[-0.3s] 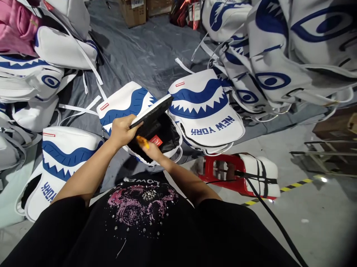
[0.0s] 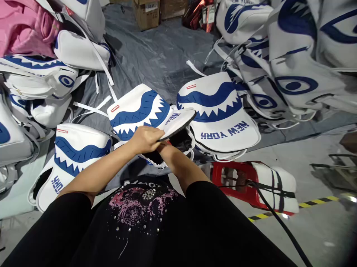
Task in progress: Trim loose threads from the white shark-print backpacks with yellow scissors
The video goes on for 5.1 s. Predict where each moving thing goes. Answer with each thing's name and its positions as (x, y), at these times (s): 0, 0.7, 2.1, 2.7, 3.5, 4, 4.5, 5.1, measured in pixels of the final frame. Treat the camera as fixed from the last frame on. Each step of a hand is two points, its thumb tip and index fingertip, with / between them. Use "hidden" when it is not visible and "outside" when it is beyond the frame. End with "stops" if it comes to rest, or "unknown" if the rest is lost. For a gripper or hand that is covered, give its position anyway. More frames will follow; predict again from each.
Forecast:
white shark-print backpack: (146, 125) (136, 123) (152, 108) (151, 120) (160, 121) (157, 127) stops
yellow scissors: hidden hidden (154, 130) (170, 126) (172, 134) stops
left hand: (192, 139)/(190, 141) (170, 120)/(167, 128) (171, 117)/(167, 121) (165, 112)/(162, 116) (180, 120)/(168, 107) (196, 151)/(195, 143) (195, 159)/(194, 158) (201, 151)/(194, 157)

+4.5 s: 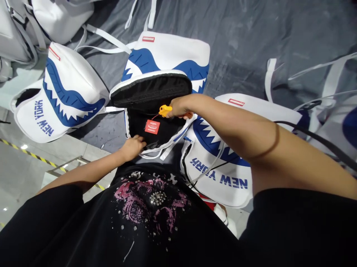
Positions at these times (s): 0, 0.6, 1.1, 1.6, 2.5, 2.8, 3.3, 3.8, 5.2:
white shark-print backpack: (161, 90) (161, 93) (160, 96) (156, 97) (153, 98) (153, 99) (155, 99) (163, 90) (162, 84)
yellow scissors: (165, 112) (166, 113) (169, 115) (170, 117) (200, 128) (208, 122) (200, 144) (135, 109) (149, 110)
left hand: (174, 149)/(175, 147) (185, 146)/(177, 145) (184, 146)/(179, 144) (187, 141)/(192, 124) (183, 116)/(191, 90) (179, 133)/(192, 126) (174, 110)/(186, 92) (183, 100)/(192, 86) (174, 110)/(181, 88)

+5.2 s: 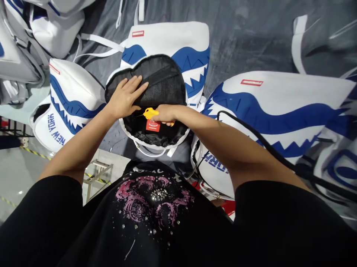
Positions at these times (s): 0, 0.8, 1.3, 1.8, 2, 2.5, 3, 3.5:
white shark-print backpack: (159, 85) (151, 92) (153, 91) (151, 90) (153, 91) (156, 93) stops
yellow scissors: (151, 113) (163, 113) (160, 118) (158, 116) (160, 117) (162, 119) (162, 119) (163, 121)
left hand: (174, 110)/(178, 85) (178, 143)/(177, 141) (159, 127)/(159, 120) (159, 124)/(159, 122) (159, 125)/(160, 125) (158, 121)/(158, 121) (159, 126)/(160, 125) (160, 123)/(161, 124)
right hand: (183, 121)/(188, 123) (195, 118)/(205, 117) (186, 122)/(199, 125) (186, 118)/(197, 125) (187, 117)/(198, 124) (186, 120)/(195, 122) stops

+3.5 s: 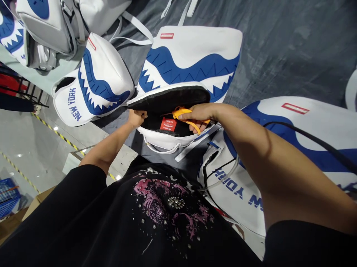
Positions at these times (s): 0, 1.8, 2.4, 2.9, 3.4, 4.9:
white shark-print backpack: (184, 86) (181, 86) (182, 87) (183, 86) (183, 85) (188, 96)
yellow scissors: (183, 115) hidden (172, 107) (173, 106) (175, 105) (159, 127)
left hand: (176, 116)/(176, 117) (173, 119)/(177, 114) (178, 120)/(178, 122) (177, 117)/(177, 118) (178, 115)/(178, 117) (175, 116)/(168, 105)

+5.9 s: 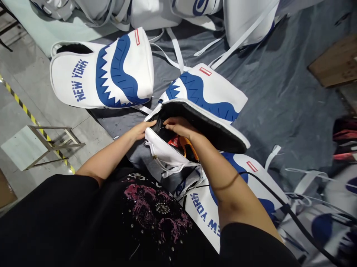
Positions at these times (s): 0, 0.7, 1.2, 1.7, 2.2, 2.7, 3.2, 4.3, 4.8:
white shark-print backpack: (195, 117) (194, 122) (194, 123) (197, 128) (198, 134) (188, 128) (188, 128) (192, 105) (195, 105)
left hand: (189, 125)/(189, 125) (192, 130)/(192, 126) (192, 130)/(192, 128) (182, 128)/(178, 123) (144, 130)/(145, 123) (123, 139)/(124, 143) (116, 140)/(119, 142) (208, 100)/(206, 99) (183, 131)/(182, 126)
right hand: (198, 128)/(194, 126) (195, 129)/(197, 130) (196, 127)/(199, 130) (188, 129)/(189, 132) (179, 152)/(185, 143) (134, 140)/(133, 139) (128, 138)/(128, 135) (206, 126)/(207, 123) (197, 123)/(198, 122)

